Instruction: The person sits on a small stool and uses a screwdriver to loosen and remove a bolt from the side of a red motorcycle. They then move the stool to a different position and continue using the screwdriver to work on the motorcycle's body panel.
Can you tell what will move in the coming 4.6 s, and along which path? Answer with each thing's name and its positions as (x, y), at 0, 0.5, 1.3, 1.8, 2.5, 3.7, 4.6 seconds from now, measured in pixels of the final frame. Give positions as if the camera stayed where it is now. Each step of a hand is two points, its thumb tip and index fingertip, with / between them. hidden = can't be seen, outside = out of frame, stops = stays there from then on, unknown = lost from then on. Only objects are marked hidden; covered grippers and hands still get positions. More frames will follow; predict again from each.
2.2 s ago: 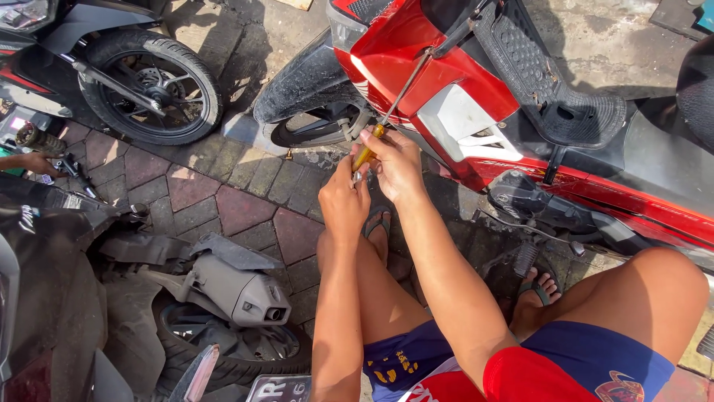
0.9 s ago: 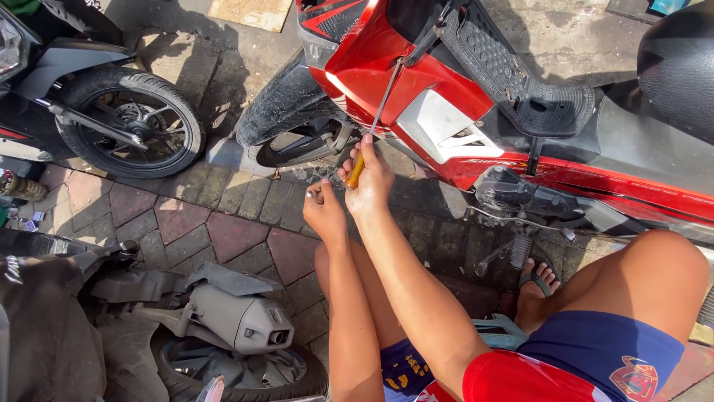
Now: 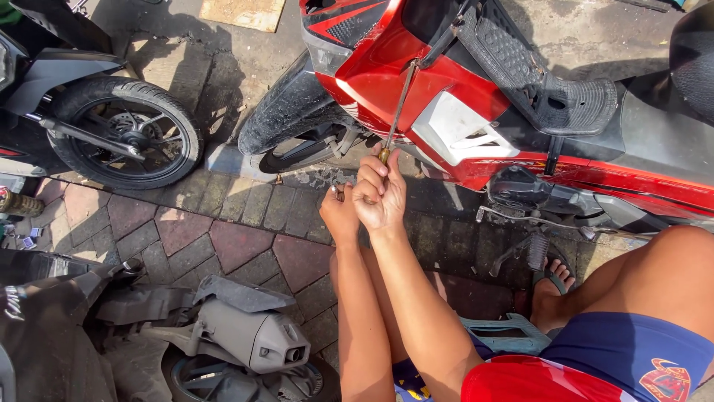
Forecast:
yellow-handled screwdriver: (394, 127) (393, 123) (390, 126) (396, 126) (398, 127) (400, 211) (537, 251)
small silver wrench: (339, 192) (339, 192) (339, 192) (340, 193) (341, 192) (346, 191) (475, 231)
left hand: (347, 184)/(350, 193) (349, 185)/(352, 193) (347, 185)/(350, 193) (348, 186)/(352, 194) (350, 188)/(353, 196) (355, 184)/(358, 189) (495, 218)/(493, 221)
right hand: (396, 151)/(375, 145) (394, 147)/(371, 142) (395, 143)/(365, 138) (400, 138)/(383, 163) (406, 138)/(386, 156) (406, 214)/(394, 233) (526, 276)/(528, 287)

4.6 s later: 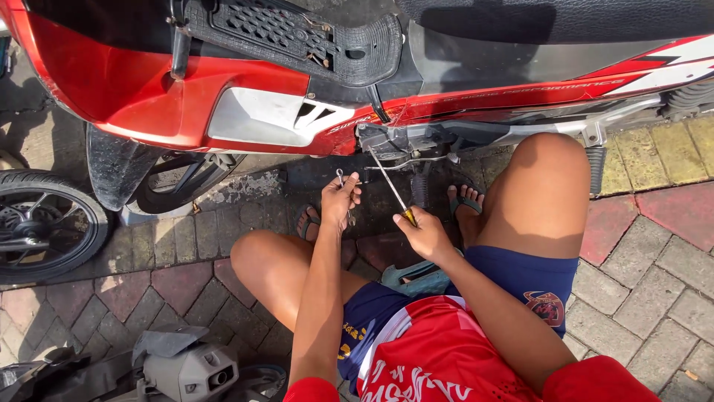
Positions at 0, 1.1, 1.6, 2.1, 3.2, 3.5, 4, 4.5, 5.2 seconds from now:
yellow-handled screwdriver: (396, 193) (411, 242) (407, 247) (388, 245) hidden hidden hidden hidden hidden
small silver wrench: (345, 195) (337, 200) (337, 210) (356, 201) (440, 206) (440, 210) (437, 210) (434, 209) (440, 204)
left hand: (357, 176)/(357, 179) (337, 182)/(339, 183) (337, 192)/(340, 192) (361, 186)/(361, 185) (397, 134)/(395, 133) (390, 134)/(389, 132) (388, 135)/(387, 132) (389, 133)/(387, 130) (392, 130)/(389, 131)
right hand: (397, 219)/(406, 227) (421, 242)/(422, 235) (416, 247)/(415, 238) (369, 225)/(371, 212) (458, 214)/(460, 192) (452, 213)/(460, 188) (448, 219)/(455, 192) (448, 221)/(451, 196) (454, 215)/(457, 191)

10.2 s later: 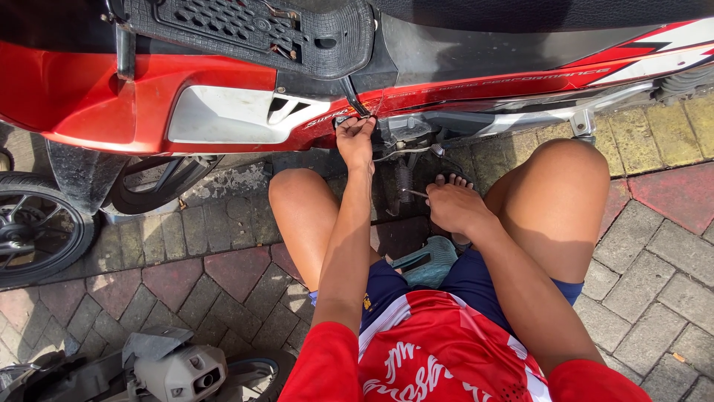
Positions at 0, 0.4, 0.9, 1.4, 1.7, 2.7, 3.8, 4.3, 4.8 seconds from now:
small silver wrench: (417, 193) (417, 194) (413, 188) (408, 168) (406, 169) (396, 145) (371, 146) (386, 136) (391, 134)
left hand: (370, 118)/(356, 120) (371, 118)/(356, 120) (365, 119)/(356, 121) (367, 119)/(358, 120) (367, 120)/(359, 121) (360, 121)/(362, 121) (350, 113)/(355, 120) (351, 119)/(355, 122) (367, 121)/(364, 121)
right hand: (434, 202)/(436, 177) (434, 202)/(435, 177) (425, 193)/(421, 184) (426, 176)/(418, 184) (421, 179)/(416, 187) (413, 155)/(412, 158) (383, 152)/(379, 163) (400, 147)/(404, 154) (405, 145)/(408, 152)

